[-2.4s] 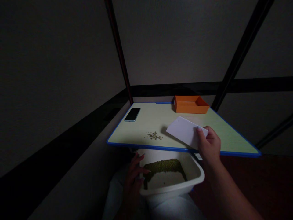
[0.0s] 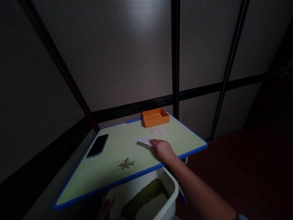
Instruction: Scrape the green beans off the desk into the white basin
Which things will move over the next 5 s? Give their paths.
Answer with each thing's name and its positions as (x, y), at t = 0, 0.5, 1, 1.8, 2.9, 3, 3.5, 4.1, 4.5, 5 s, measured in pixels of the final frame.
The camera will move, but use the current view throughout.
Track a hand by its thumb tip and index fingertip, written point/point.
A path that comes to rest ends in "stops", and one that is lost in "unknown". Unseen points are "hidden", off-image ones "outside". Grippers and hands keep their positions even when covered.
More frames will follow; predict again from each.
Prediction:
white plastic scraper: (146, 142) (139, 148) (144, 138) (139, 146) (136, 148) (137, 148) (138, 149) (143, 142) (145, 143) (145, 144)
right hand: (153, 146)/(149, 140) (146, 153)/(142, 148) (150, 141)/(147, 139) (140, 135)/(145, 136) (135, 139)/(140, 139) (135, 139)/(140, 139) (136, 139)/(141, 139) (141, 132)/(146, 133) (142, 134)/(146, 135) (143, 134)/(147, 135)

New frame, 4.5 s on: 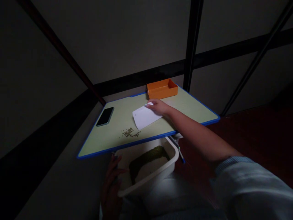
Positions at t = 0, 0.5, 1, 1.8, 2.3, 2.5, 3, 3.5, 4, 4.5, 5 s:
white plastic scraper: (146, 116) (147, 116) (147, 117) (147, 118) (146, 119) (147, 119) (146, 120) stops
right hand: (143, 106)/(148, 107) (144, 106)/(149, 107) (143, 107)/(148, 108) (143, 109)/(149, 110) (143, 110)/(149, 110) (142, 110)/(149, 110) (142, 110)/(148, 111) (141, 112)/(148, 112) (143, 109)/(149, 110) (142, 111)/(148, 112) (141, 112)/(148, 112)

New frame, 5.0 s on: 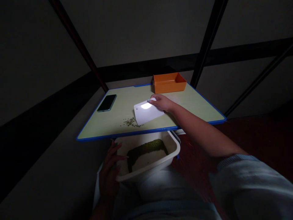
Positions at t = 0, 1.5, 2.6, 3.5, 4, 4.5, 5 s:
white plastic scraper: (148, 112) (148, 113) (148, 119) stops
right hand: (146, 101)/(152, 103) (145, 104)/(152, 105) (148, 113)/(157, 110) (149, 116)/(154, 116) stops

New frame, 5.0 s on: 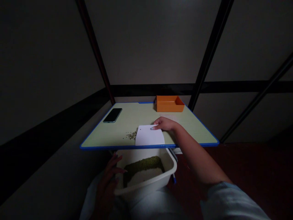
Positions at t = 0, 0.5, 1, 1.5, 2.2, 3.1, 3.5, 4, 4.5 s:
white plastic scraper: (150, 135) (152, 125) (161, 134) (141, 151) (141, 151) (144, 149) (143, 148) (144, 147) (145, 147)
right hand: (152, 131)/(156, 131) (156, 116)/(160, 119) (170, 127)/(173, 136) (145, 159)/(148, 161) (146, 160)/(147, 162) (148, 158)/(147, 159) (146, 158)/(147, 158) (148, 156)/(148, 156) (146, 155)/(145, 151)

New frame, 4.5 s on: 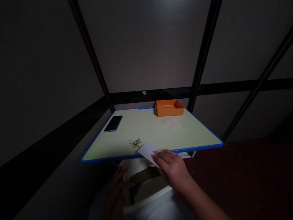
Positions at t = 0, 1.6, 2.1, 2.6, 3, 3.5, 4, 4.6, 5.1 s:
white plastic scraper: (151, 154) (149, 147) (160, 125) (157, 134) (155, 131) (153, 131) (155, 133) (157, 134) (157, 135)
right hand: (154, 163)/(151, 158) (151, 156)/(148, 147) (162, 132)/(160, 126) (164, 138)/(158, 135) (157, 122)/(159, 124) (155, 123)/(159, 124) (154, 124)/(158, 125) (155, 125)/(159, 126) (155, 126)/(160, 127)

